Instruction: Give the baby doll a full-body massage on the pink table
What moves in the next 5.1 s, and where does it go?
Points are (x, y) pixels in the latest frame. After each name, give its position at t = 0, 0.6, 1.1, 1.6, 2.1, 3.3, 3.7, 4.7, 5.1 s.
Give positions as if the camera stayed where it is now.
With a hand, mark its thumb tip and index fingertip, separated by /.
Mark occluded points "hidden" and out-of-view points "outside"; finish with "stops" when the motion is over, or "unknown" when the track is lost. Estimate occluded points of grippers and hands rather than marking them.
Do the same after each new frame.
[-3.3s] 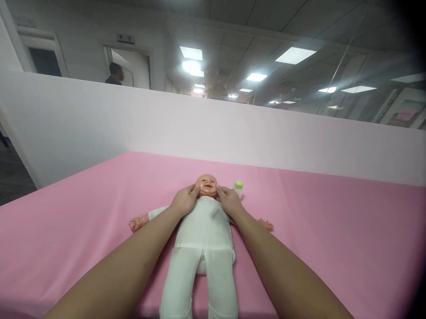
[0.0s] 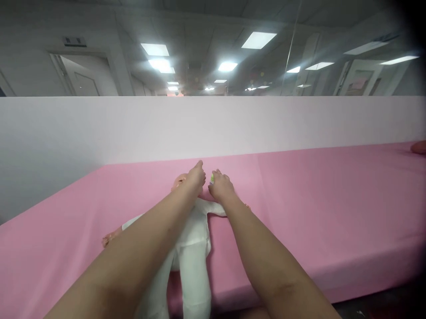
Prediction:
left hand: (203, 160)/(208, 169) (194, 161)/(207, 169) (149, 189)/(169, 189) (140, 189)/(166, 186) (144, 188)/(170, 187) (133, 189)/(161, 185) (151, 187)/(169, 190) (165, 205)/(163, 213) (164, 206)/(163, 212)
right hand: (211, 185)/(213, 171) (212, 187)/(211, 172) (189, 187)/(188, 178) (147, 242)/(145, 210) (141, 251)/(149, 203) (136, 259)/(137, 214) (150, 236)/(153, 202) (190, 213)/(191, 198) (177, 283)/(160, 245)

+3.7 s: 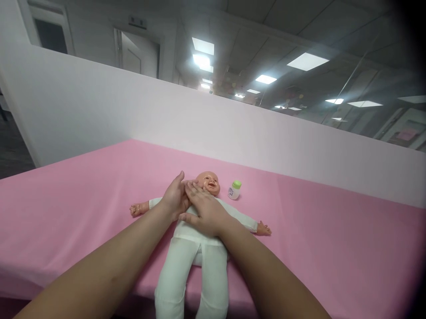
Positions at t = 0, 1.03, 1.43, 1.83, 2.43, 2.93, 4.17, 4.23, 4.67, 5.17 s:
left hand: (185, 173)/(199, 180) (190, 193)/(186, 200) (188, 194)/(186, 199) (190, 195)/(186, 200) (210, 228)/(224, 215) (201, 199)/(203, 189) (191, 230)/(205, 239) (192, 234)/(210, 242) (209, 215)/(219, 205) (202, 203)/(198, 187)
right hand: (179, 217)/(184, 187) (214, 209)/(214, 194) (203, 270)/(188, 229) (210, 213)/(209, 194) (217, 202)/(211, 195) (220, 207)/(213, 195) (218, 206)/(214, 194) (217, 207)/(214, 194) (217, 208)/(216, 193) (219, 212)/(213, 205)

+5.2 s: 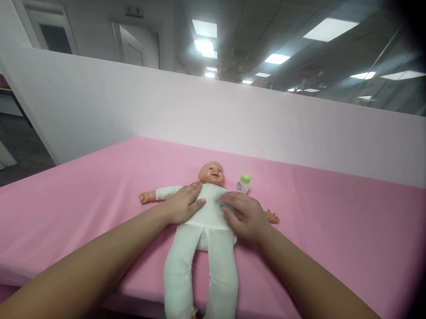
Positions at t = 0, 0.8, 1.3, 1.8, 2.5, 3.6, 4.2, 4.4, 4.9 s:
left hand: (205, 201)/(202, 183) (207, 202)/(204, 184) (209, 227)/(219, 226) (210, 205)/(212, 188) (203, 192)/(200, 184) (170, 187)/(163, 182) (167, 177)/(164, 176) stops
right hand: (224, 211)/(217, 203) (219, 204)/(218, 188) (222, 203)/(221, 188) (219, 204)/(221, 189) (208, 235)/(199, 209) (256, 211)/(262, 212) (261, 193)/(260, 190) stops

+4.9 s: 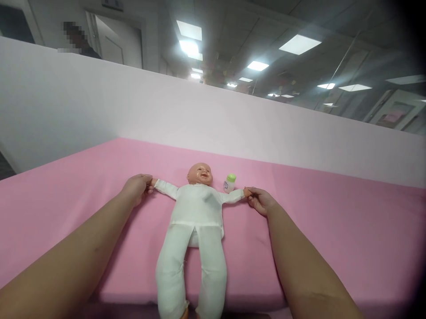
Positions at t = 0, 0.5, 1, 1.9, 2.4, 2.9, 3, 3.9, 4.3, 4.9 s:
right hand: (248, 189)/(247, 189) (247, 191)/(246, 189) (242, 190)/(241, 190) (246, 190)/(243, 190) (244, 193)/(247, 195) (246, 194)/(244, 191) (245, 195)/(245, 192) (246, 195)/(243, 192) (244, 196)/(244, 197) (246, 194)/(244, 192)

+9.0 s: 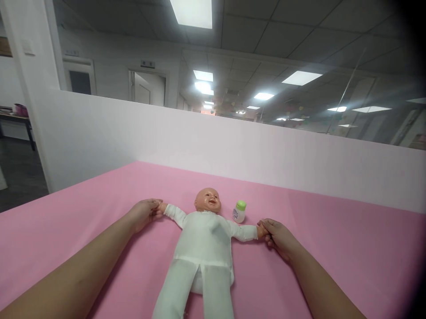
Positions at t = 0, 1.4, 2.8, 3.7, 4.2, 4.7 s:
left hand: (161, 205)/(163, 202) (193, 240)/(197, 236) (173, 207)/(168, 209) (190, 239)/(201, 231) (177, 203)/(170, 197) (170, 204)/(163, 203)
right hand: (260, 221)/(260, 227) (227, 245)/(214, 230) (255, 227)/(260, 230) (229, 245)/(216, 235) (257, 215)/(263, 208) unknown

